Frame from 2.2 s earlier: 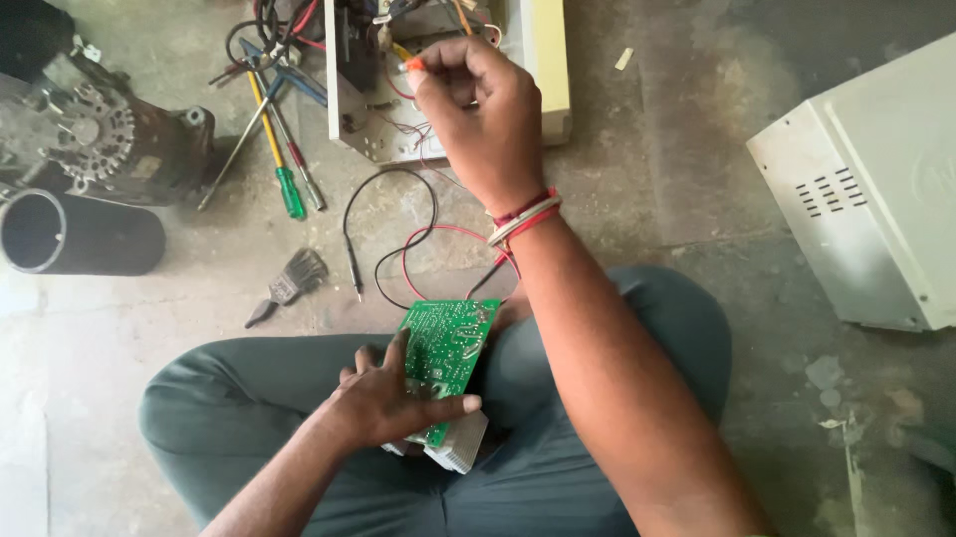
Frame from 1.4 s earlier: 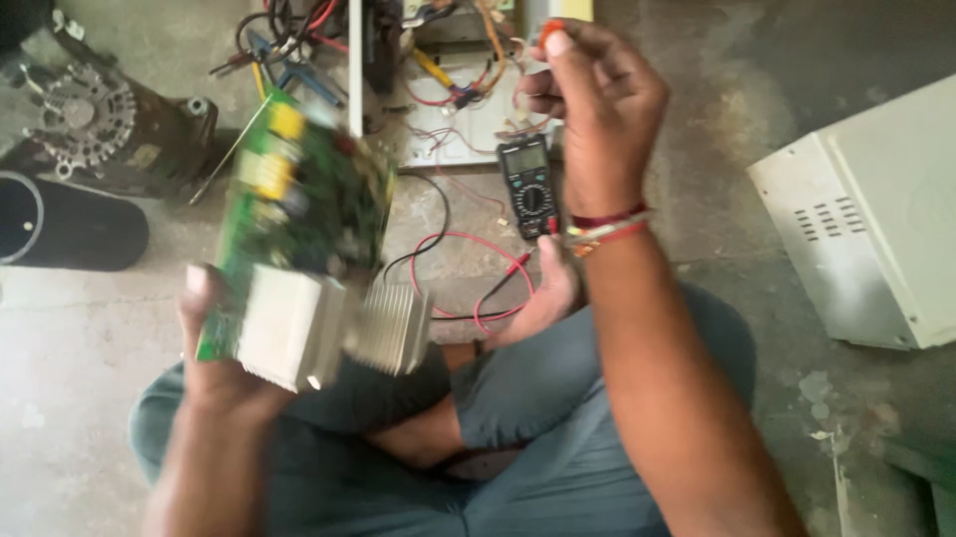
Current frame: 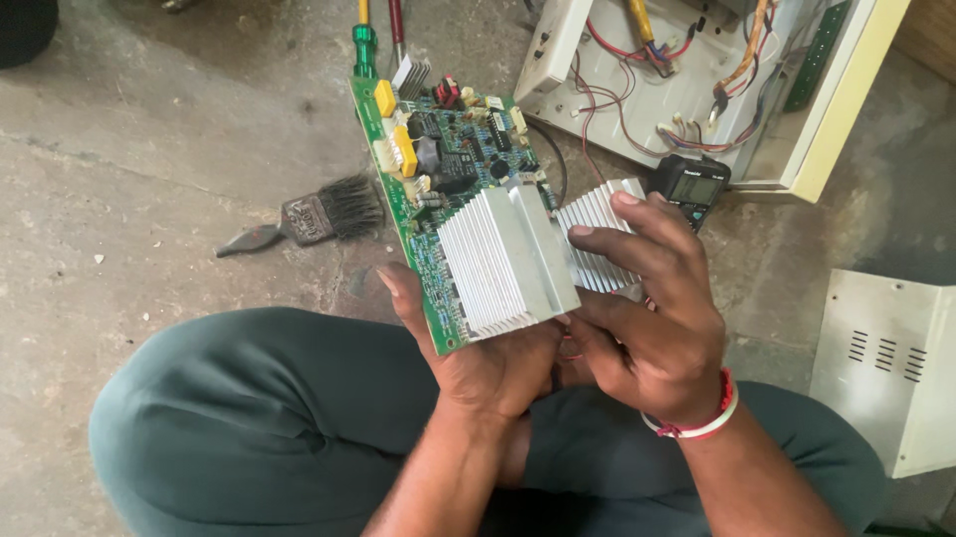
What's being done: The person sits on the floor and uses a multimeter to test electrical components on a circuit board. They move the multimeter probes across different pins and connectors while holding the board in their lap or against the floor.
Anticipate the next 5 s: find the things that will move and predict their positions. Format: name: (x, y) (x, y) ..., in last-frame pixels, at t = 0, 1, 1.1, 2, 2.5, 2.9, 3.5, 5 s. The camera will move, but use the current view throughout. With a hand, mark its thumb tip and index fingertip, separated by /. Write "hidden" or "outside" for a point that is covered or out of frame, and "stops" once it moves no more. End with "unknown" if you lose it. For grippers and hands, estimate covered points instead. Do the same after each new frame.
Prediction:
green circuit board with heat sinks: (478, 206) (474, 223) (468, 227) (463, 223) (459, 224) (461, 225) (455, 224) (435, 240)
small orange fuse: hidden hidden (532, 301) (532, 286) (530, 285) (534, 285) hidden (508, 289)
left hand: (380, 280)/(492, 214) (382, 274)/(481, 210) (371, 270)/(475, 206) (381, 261)/(477, 196) (387, 262)/(479, 198) (390, 267)/(478, 202) (385, 274)/(456, 210) (367, 277)/(434, 211)
right hand: (564, 314)/(576, 301) (561, 310)/(552, 290) (554, 318)/(541, 302) (564, 290)/(550, 275) (562, 288)/(543, 270) (555, 287)/(546, 271) (531, 293)/(531, 282) (528, 298)/(519, 281)

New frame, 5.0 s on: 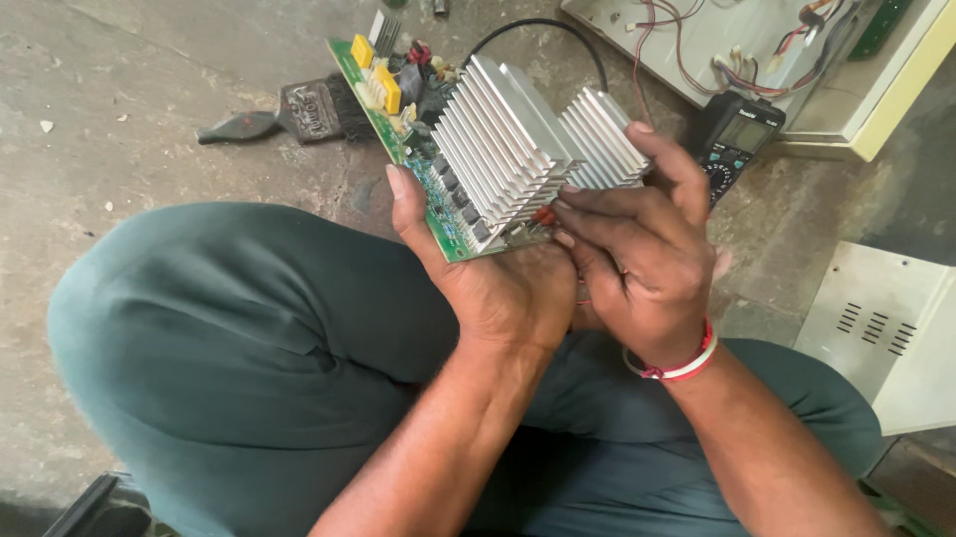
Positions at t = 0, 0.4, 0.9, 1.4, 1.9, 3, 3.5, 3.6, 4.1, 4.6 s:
green circuit board with heat sinks: (471, 146) (467, 142) (490, 147) (520, 129) (533, 118) (534, 125) (534, 136) (534, 136) (547, 140) (577, 175)
small orange fuse: (544, 216) (538, 219) (558, 210) (586, 201) hidden hidden hidden hidden hidden hidden
left hand: (387, 178)/(473, 110) (387, 185)/(457, 115) (388, 179)/(496, 120) (403, 169)/(509, 108) (420, 166)/(536, 106) (462, 218)/(562, 144) (521, 230)/(598, 158) (529, 242)/(559, 131) (598, 257)/(492, 94) (542, 217)/(482, 119)
right hand: (563, 229)/(562, 208) (559, 237)/(552, 216) (587, 223)/(582, 201) (573, 243)/(583, 215) (574, 233)/(587, 229) (598, 254)/(602, 203) (589, 250)/(630, 162) (594, 246)/(627, 162) (779, 221)/(780, 102) (706, 211)/(689, 131)

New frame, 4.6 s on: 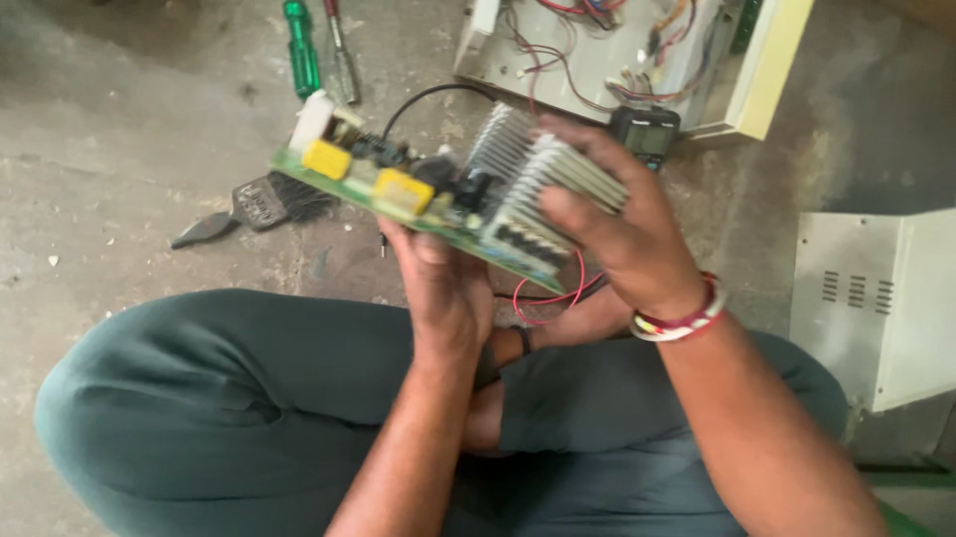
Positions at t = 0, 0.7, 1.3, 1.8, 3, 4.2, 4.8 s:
green circuit board with heat sinks: (456, 194) (282, 224) (330, 175) (457, 166) (449, 126) (463, 108) (462, 98)
red multimeter probe with lead: hidden hidden hidden (536, 264) (546, 262) (557, 256) (549, 259)
black multimeter probe with lead: (384, 240) hidden hidden hidden hidden (446, 268) (438, 267)
left hand: (424, 236)/(384, 166) (190, 283)/(219, 158) (278, 205)/(323, 119) (438, 164)/(371, 108) (427, 140)/(387, 91) (446, 106)/(471, 89) (458, 97)/(461, 79)
right hand: (553, 198)/(541, 134) (519, 225)/(499, 171) (523, 303)/(522, 272) (555, 425)/(558, 411) (534, 414)/(540, 409) (524, 407)/(521, 401) (504, 397)/(500, 391)

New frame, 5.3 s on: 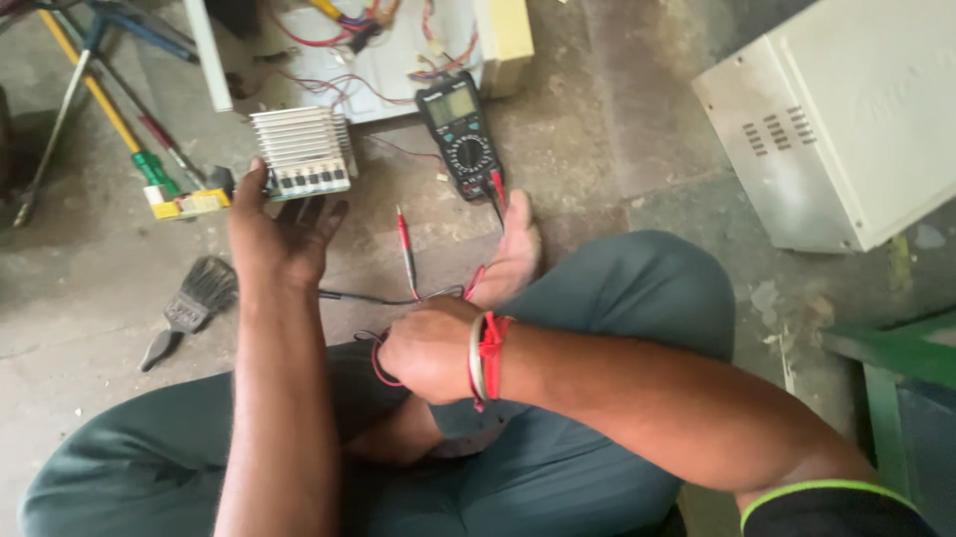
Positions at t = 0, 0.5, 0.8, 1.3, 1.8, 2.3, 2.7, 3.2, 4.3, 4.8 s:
red multimeter probe with lead: (406, 249) (377, 242) (378, 222) (357, 300) (324, 259) (422, 273) (442, 172) (384, 156) (364, 198) (360, 200)
black multimeter probe with lead: (329, 294) (329, 291) (284, 365) (286, 320) (288, 280) (339, 322) (179, 148) (224, 183) (258, 186) (263, 184)
left hand: (251, 171)/(274, 161) (375, 332)/(393, 304) (301, 423)/(327, 424) (334, 429)/(366, 326) (309, 280)/(346, 250) (349, 346)/(393, 299) (234, 211)/(241, 137) (241, 168)/(307, 126) (283, 185)/(283, 165) (284, 185)/(286, 168)
right hand: (414, 373)/(417, 369) (404, 319)/(407, 302) (430, 261)/(423, 243) (369, 384)/(316, 387) (357, 480)/(334, 473) (406, 281)/(390, 245) (396, 163)/(388, 120) (341, 151)/(336, 133) (348, 203)/(350, 180) (345, 205)/(344, 184)

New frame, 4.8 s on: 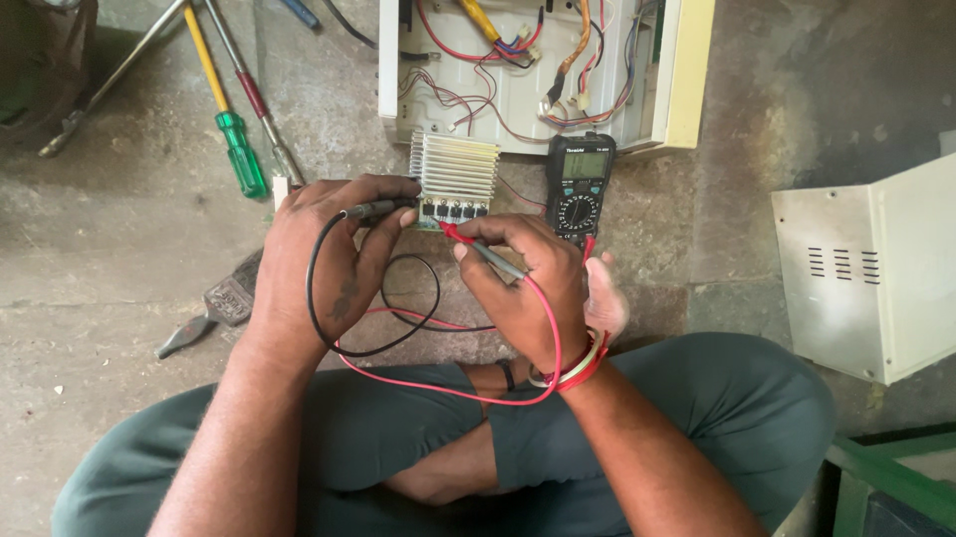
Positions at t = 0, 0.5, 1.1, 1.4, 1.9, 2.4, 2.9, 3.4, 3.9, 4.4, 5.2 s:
left hand: (408, 216)/(410, 194) (409, 216)/(411, 194) (406, 219)/(408, 196) (406, 219)/(408, 196) (405, 217)/(410, 195) (405, 218)/(409, 197) (405, 217)/(409, 195) (405, 217)/(410, 195) (404, 230)/(408, 208) stops

